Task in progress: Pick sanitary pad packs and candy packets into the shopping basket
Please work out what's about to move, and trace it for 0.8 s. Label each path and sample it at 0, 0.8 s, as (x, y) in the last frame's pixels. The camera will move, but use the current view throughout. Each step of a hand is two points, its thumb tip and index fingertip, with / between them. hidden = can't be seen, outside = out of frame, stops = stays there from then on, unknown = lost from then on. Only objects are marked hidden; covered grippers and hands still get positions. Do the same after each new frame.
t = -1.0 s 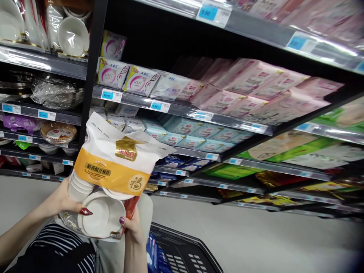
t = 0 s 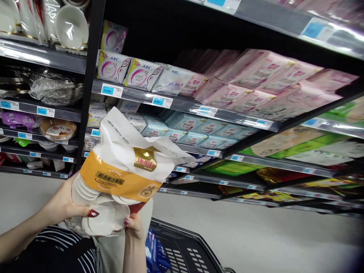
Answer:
disposable tableware pack with orange band: (118, 179) (107, 181)
left hand: (97, 211)/(98, 176) (83, 187)/(87, 171)

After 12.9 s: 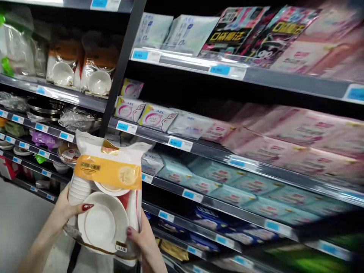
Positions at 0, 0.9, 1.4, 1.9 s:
disposable tableware pack with orange band: (107, 196) (115, 227) (112, 225) (133, 228)
left hand: (87, 202)/(83, 178) (97, 231)/(102, 213) (98, 224)/(101, 216) (103, 230)/(102, 198)

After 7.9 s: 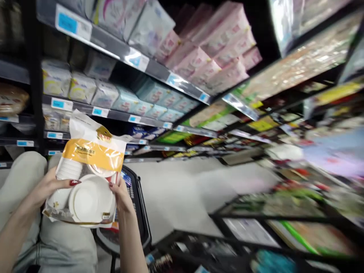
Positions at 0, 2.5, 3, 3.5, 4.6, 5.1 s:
left hand: (80, 181)/(81, 167) outside unknown

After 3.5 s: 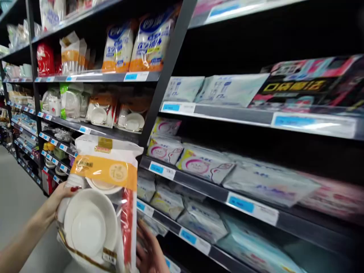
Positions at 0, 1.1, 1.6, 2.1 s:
disposable tableware pack with orange band: (101, 203) (87, 226) (97, 236) (125, 257)
left hand: (78, 191)/(80, 183) outside/(90, 255) outside/(92, 251) (105, 216)/(112, 219)

